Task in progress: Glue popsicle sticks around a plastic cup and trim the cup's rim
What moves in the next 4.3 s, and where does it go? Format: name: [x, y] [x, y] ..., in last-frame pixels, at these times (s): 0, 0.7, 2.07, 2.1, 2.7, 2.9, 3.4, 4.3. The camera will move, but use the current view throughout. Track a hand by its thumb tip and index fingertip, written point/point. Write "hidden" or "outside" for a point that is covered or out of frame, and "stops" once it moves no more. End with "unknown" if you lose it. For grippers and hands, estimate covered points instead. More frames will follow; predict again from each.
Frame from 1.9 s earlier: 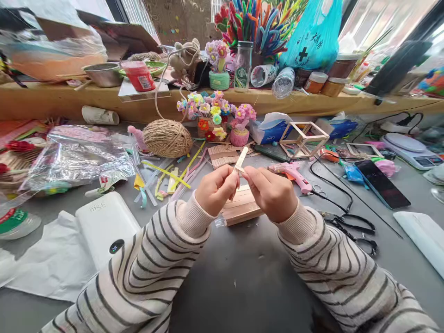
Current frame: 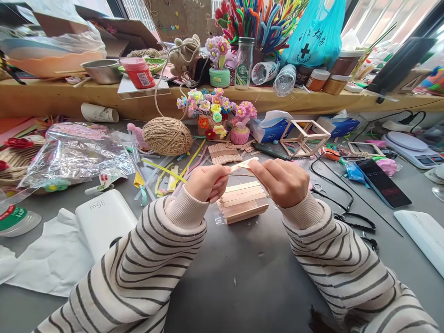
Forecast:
wooden popsicle stick: [242, 166] [242, 166] [235, 173] [235, 173] [247, 204] [247, 207] [244, 203] [227, 178]
wooden popsicle stick: hidden hidden [265, 160] [266, 161] [286, 196] [283, 198] [281, 200] [237, 168]
left hand: [232, 169]/[215, 185] [235, 169]/[212, 182] [216, 185]/[218, 185] [216, 185]/[218, 184] [227, 212]/[229, 203] [230, 213]/[232, 206] [223, 209]/[230, 201] [219, 175]/[215, 188]
right hand: [253, 169]/[247, 164] [256, 168]/[249, 163] [252, 160]/[248, 175] [252, 160]/[248, 175] [270, 200]/[268, 210] [266, 203]/[264, 214] [262, 205]/[262, 211] [226, 177]/[230, 175]

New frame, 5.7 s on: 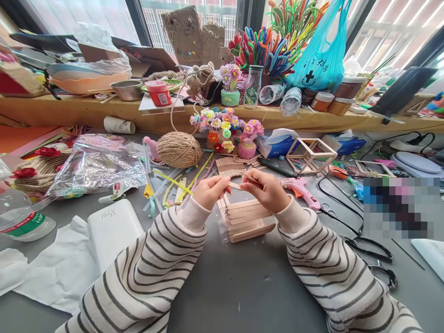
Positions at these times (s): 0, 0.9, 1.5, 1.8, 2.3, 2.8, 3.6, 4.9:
wooden popsicle stick: [236, 186] [237, 189] [234, 187] [235, 187] [241, 171] [242, 174] [246, 172] [241, 174]
wooden popsicle stick: [253, 180] [245, 188] [242, 186] [243, 186] [258, 176] [256, 176] [257, 178] [251, 186]
left hand: [232, 178]/[229, 195] [234, 186]/[229, 199] [232, 186]/[228, 199] [231, 182]/[230, 198] [229, 181]/[229, 183] [237, 186]/[240, 177] [238, 183]/[240, 195] [241, 189]/[240, 206]
right hand: [239, 185]/[244, 188] [236, 188]/[242, 186] [236, 187]/[241, 186] [239, 183]/[243, 185] [245, 174]/[244, 184] [241, 179]/[238, 184] [246, 181]/[244, 185] [241, 183]/[241, 189]

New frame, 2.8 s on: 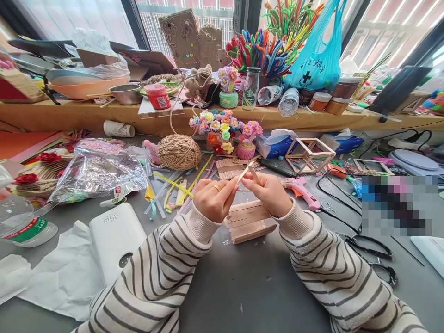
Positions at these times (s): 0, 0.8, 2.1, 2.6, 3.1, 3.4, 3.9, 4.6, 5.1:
wooden popsicle stick: [242, 175] [246, 172] [240, 174] [241, 178] [243, 179] [222, 166] [231, 169] [242, 181] [243, 176]
wooden popsicle stick: [255, 177] [257, 178] [251, 186] [252, 187] [255, 187] [273, 179] [259, 171] [271, 176] [266, 177]
left hand: [237, 187]/[240, 178] [239, 184]/[240, 195] [241, 190]/[240, 206] [237, 187]/[233, 203] [238, 188]/[225, 203] [222, 175]/[207, 192] [224, 180]/[211, 195] [232, 188]/[221, 205] [234, 187]/[233, 201]
right hand: [241, 180]/[238, 184] [246, 182]/[244, 185] [241, 184]/[241, 189] [240, 186]/[244, 193] [241, 188]/[241, 194] [254, 181]/[262, 193] [250, 174]/[245, 163] [254, 174]/[255, 176] [251, 174]/[258, 177]

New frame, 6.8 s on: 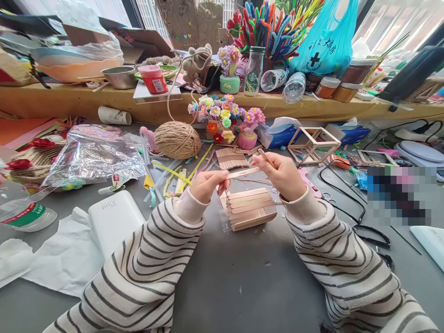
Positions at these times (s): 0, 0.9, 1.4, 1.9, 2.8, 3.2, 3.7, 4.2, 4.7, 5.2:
wooden popsicle stick: [241, 173] [243, 171] [243, 175] [244, 170] [246, 167] [240, 163] [241, 166] stops
wooden popsicle stick: [266, 158] [268, 163] [259, 169] [263, 169] [260, 179] [266, 167] [267, 167] [262, 165] [266, 165] [263, 169]
left hand: [230, 172]/[225, 191] [245, 187]/[245, 186] [243, 182]/[239, 194] [244, 180]/[238, 188] [244, 179]/[240, 186] [240, 174]/[236, 182] [241, 176]/[239, 185] [241, 177]/[240, 187] [242, 176]/[240, 186] [241, 179]/[242, 190]
right hand: [254, 158]/[256, 169] [244, 168]/[242, 172] [244, 171]/[257, 181] [246, 168]/[256, 179] [250, 173]/[250, 179] [248, 166]/[243, 167] [248, 168]/[245, 174] [248, 170]/[248, 173] [248, 170]/[245, 172] [249, 173]/[251, 176]

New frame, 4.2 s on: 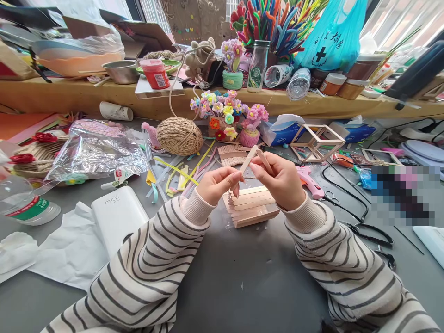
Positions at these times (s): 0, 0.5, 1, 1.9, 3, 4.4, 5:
left hand: [245, 174]/[243, 184] [245, 173]/[243, 183] [244, 176]/[245, 186] [245, 173]/[242, 186] [242, 175]/[244, 180] [233, 168]/[234, 163] [231, 166]/[231, 176]
right hand: [251, 166]/[251, 170] [251, 167]/[248, 169] [252, 170]/[254, 173] [255, 173]/[255, 171] [245, 168]/[243, 172] [253, 160]/[251, 157] [249, 163]/[254, 171]

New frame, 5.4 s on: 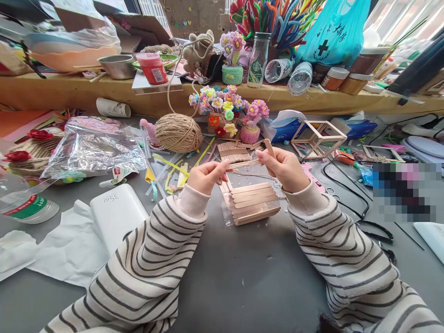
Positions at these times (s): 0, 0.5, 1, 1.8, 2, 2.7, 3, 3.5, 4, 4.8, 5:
wooden popsicle stick: [243, 165] [244, 162] [240, 163] [235, 170] [235, 170] [240, 168] [237, 169] stops
wooden popsicle stick: [271, 151] [270, 156] [299, 135] [244, 186] [245, 185] [267, 155] [251, 178] [246, 186] [262, 165] [251, 177] [246, 183]
right hand: [257, 152]/[263, 165] [251, 169]/[257, 167] [285, 135]/[283, 154] [244, 172]/[244, 172] [245, 171]/[245, 174] [262, 154]/[261, 155] [246, 168]/[242, 163] [243, 172]/[242, 171] [257, 159]/[254, 161] [245, 170]/[241, 168] [244, 171]/[241, 169]

